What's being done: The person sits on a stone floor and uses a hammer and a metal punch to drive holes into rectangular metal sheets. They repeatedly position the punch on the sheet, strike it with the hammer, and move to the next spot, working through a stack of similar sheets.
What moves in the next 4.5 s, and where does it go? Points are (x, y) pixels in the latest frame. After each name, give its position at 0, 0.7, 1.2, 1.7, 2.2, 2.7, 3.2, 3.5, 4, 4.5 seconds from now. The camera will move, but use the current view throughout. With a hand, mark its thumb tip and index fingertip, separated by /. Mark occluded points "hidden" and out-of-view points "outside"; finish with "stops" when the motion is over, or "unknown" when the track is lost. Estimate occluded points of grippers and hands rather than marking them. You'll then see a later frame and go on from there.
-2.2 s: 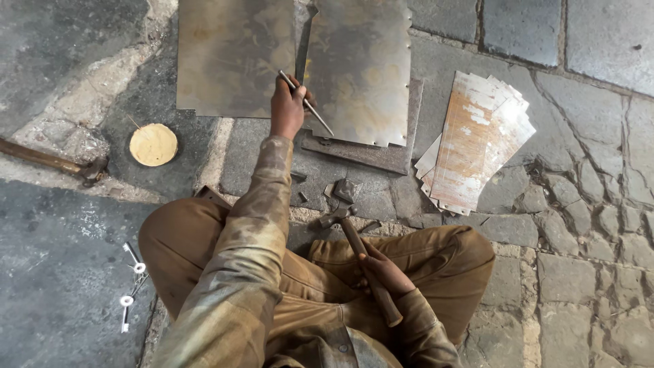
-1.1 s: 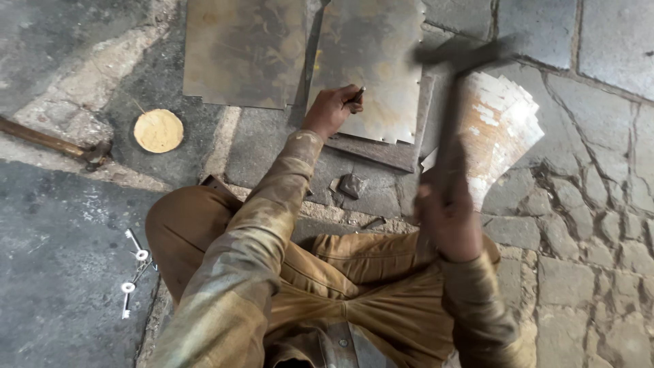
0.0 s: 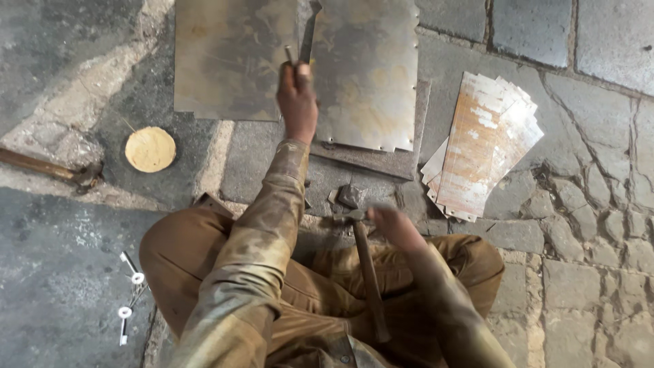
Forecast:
wooden-handled ball-peen hammer: (368, 271) (368, 271) (368, 271) (368, 271) (368, 271) (370, 270) (482, 132) (455, 101) (371, 252) (350, 291)
thin metal punch: (292, 67) (310, 130) (295, 153) (289, 155) (310, 112) (323, 113) (349, 120) (345, 122) (311, 109) (281, 157)
notched metal sheet with rust spot: (365, 70) (360, 81) (275, 72) (275, 69) (266, 73) (266, 73) (266, 73) (266, 73) (266, 73) (276, 75)
left hand: (299, 72)/(306, 73) (332, 102)/(327, 103) (302, 128)/(300, 134) (299, 125)/(298, 134) (308, 97)/(303, 97) (324, 98)/(323, 98) (362, 125)/(353, 121) (356, 127)/(351, 124) (307, 93)/(311, 93) (281, 115)/(277, 114)
right hand: (373, 226)/(376, 215) (401, 156)/(402, 157) (353, 137)/(348, 145) (349, 133)/(347, 138) (368, 202)/(369, 193) (371, 266)/(363, 257) (430, 175)/(453, 134) (422, 164)/(455, 116) (371, 271)/(375, 242) (388, 191)/(381, 183)

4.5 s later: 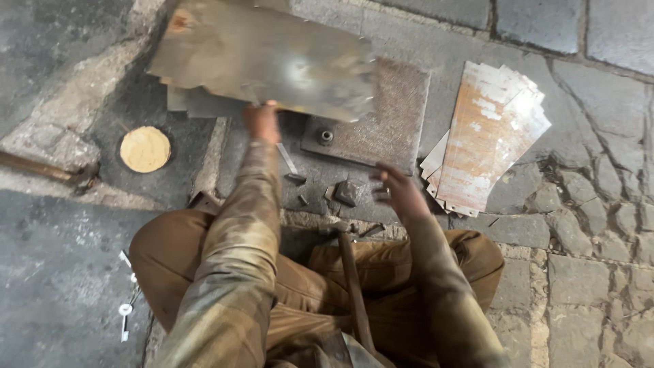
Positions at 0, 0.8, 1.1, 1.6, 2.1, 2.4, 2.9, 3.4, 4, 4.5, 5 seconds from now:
wooden-handled ball-peen hammer: (353, 281) (353, 281) (353, 281) (351, 274) (384, 210) (415, 112) (385, 160) (355, 272) stops
thin metal punch: (278, 146) (300, 152) (300, 123) (297, 103) (343, 105) (343, 105) (322, 108) (239, 124) (280, 148) (282, 146) (306, 102)
notched metal sheet with rust spot: (266, 61) (304, 77) (304, 80) (300, 81) (300, 81) (300, 81) (300, 81) (307, 77) (358, 91) (365, 89) (359, 92)
left hand: (275, 103)/(272, 103) (310, 130)/(314, 134) (309, 118)/(310, 126) (297, 90)/(293, 91) (351, 107)/(351, 105) (351, 110)/(349, 106) (339, 104)/(339, 106) (234, 96)/(226, 110) (285, 119)/(284, 121) (286, 121)/(287, 125) (302, 87)/(297, 86)
right hand: (385, 177)/(379, 169) (384, 137)/(377, 138) (383, 146)/(375, 146) (345, 271)/(358, 240) (382, 233)/(381, 216) (407, 163)/(434, 114) (383, 195)/(390, 154) (371, 163)/(367, 162) (414, 146)/(410, 149) (410, 149)/(406, 152) (366, 235)/(362, 234)

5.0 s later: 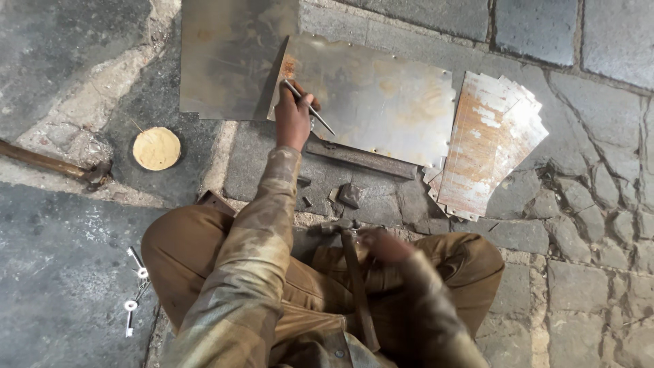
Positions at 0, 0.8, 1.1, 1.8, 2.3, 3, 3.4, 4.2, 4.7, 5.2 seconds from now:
wooden-handled ball-peen hammer: (357, 279) (418, 159) (394, 136) (365, 260) (358, 274) (358, 274) (358, 274) (360, 265) (514, 119) (378, 140)
thin metal punch: (310, 107) (342, 108) (342, 114) (332, 107) (261, 121) (301, 126) (296, 121) (312, 105) (350, 111) (345, 117)
notched metal sheet with rust spot: (364, 99) (364, 99) (364, 99) (364, 99) (366, 97) (394, 100) stops
left hand: (306, 93)/(301, 92) (352, 112)/(347, 111) (356, 119)/(349, 112) (343, 101)/(340, 102) (271, 112)/(266, 120) (312, 127)/(310, 128) (306, 115)/(302, 120) (313, 92)/(312, 93) (358, 115)/(353, 113) (353, 118)/(347, 117)
right hand: (365, 240)/(361, 239) (409, 211)/(421, 176) (407, 174)/(417, 132) (363, 250)/(362, 231) (371, 147)/(368, 147) (402, 152)/(400, 153) (397, 164)/(389, 170) (359, 259)/(357, 252) (428, 178)/(441, 152) (392, 170)/(406, 126)

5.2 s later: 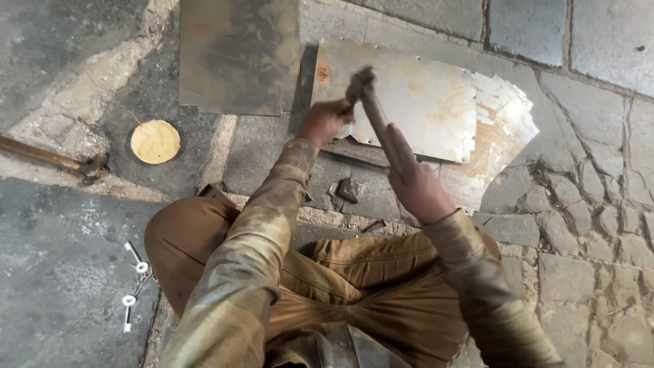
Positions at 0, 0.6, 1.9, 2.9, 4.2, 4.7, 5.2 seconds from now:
wooden-handled ball-peen hammer: (383, 135) (358, 266) (360, 261) (356, 268) stops
thin metal punch: (345, 111) (301, 84) (285, 147) outside (304, 82) (306, 87) (313, 88)
notched metal sheet with rust spot: (394, 99) (402, 94) (509, 136) stops
dark tarnished notched metal sheet: (238, 51) (238, 51) (256, 14) (330, 64) (309, 37) (304, 39) (301, 38)
left hand: (354, 112)/(348, 112) (314, 80)/(302, 86) (277, 95)/(272, 106) outside (306, 68)/(302, 67) (309, 75)/(306, 74) (314, 76)/(312, 76)
right hand: (396, 165)/(411, 121) (356, 257)/(350, 243) (357, 258)/(356, 239) (484, 159)/(440, 143) (363, 109)/(363, 112) (363, 113)/(363, 120) (349, 260)/(350, 231)

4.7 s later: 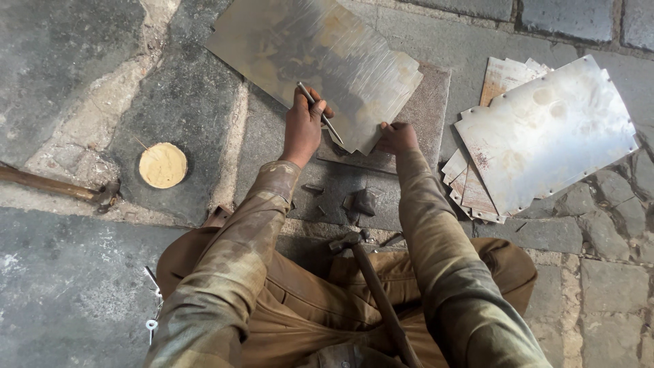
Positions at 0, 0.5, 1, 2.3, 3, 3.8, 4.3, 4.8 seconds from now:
wooden-handled ball-peen hammer: (378, 294) (383, 291) (448, 165) (388, 280) (388, 280) (392, 277) (392, 272) (406, 161)
thin metal punch: (320, 112) (327, 112) (357, 119) (277, 125) (303, 154) (321, 112) (335, 122) (358, 125)
dark tarnished notched metal sheet: (315, 64) (311, 64) (311, 64) (312, 60) (330, 86) (317, 89) stops
left hand: (322, 100)/(318, 99) (327, 100)/(325, 100) (367, 124)/(366, 120) (283, 92)/(278, 97) (313, 128)/(314, 133) (319, 100)/(316, 98) (342, 107)/(343, 110) (366, 128)/(363, 123)
right hand: (383, 124)/(384, 131) (373, 284)/(374, 253) (435, 222)/(452, 177) (380, 166)/(376, 163) (408, 149)/(415, 145) (390, 266)/(382, 248) (386, 267)/(383, 253) (415, 193)/(431, 141)

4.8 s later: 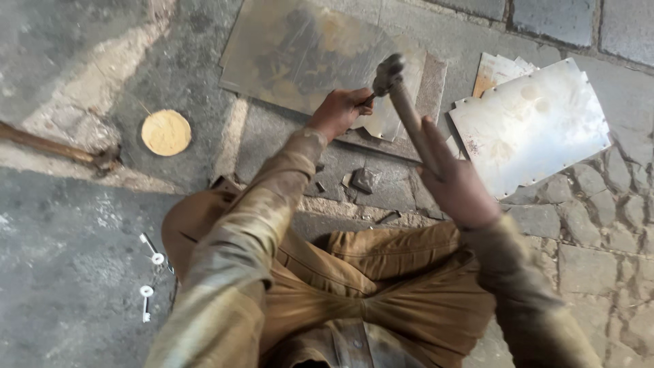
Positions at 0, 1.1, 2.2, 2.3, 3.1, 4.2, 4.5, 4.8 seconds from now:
wooden-handled ball-peen hammer: (416, 133) (369, 270) (366, 262) (369, 258) (505, 110) (370, 268) stops
thin metal punch: (365, 103) (288, 142) (322, 97) (321, 99) (360, 93) (352, 93) (296, 104) (264, 111)
dark tarnished notched metal sheet: (322, 61) (340, 69) (355, 75) (355, 75) (355, 75) (355, 75) (363, 79) (370, 78)
left hand: (372, 107)/(370, 102) (292, 100)/(290, 102) (320, 84)/(316, 84) (320, 83)/(316, 82) (367, 95)/(365, 99) (356, 85)/(355, 92) (270, 86)/(244, 84) (287, 118)/(271, 121)
right hand: (422, 164)/(441, 113) (377, 250)/(372, 245) (364, 256)/(370, 229) (365, 253)/(366, 239) (443, 188)/(478, 136) (374, 240)/(374, 235) (374, 136)/(366, 137) (393, 127)/(389, 130)

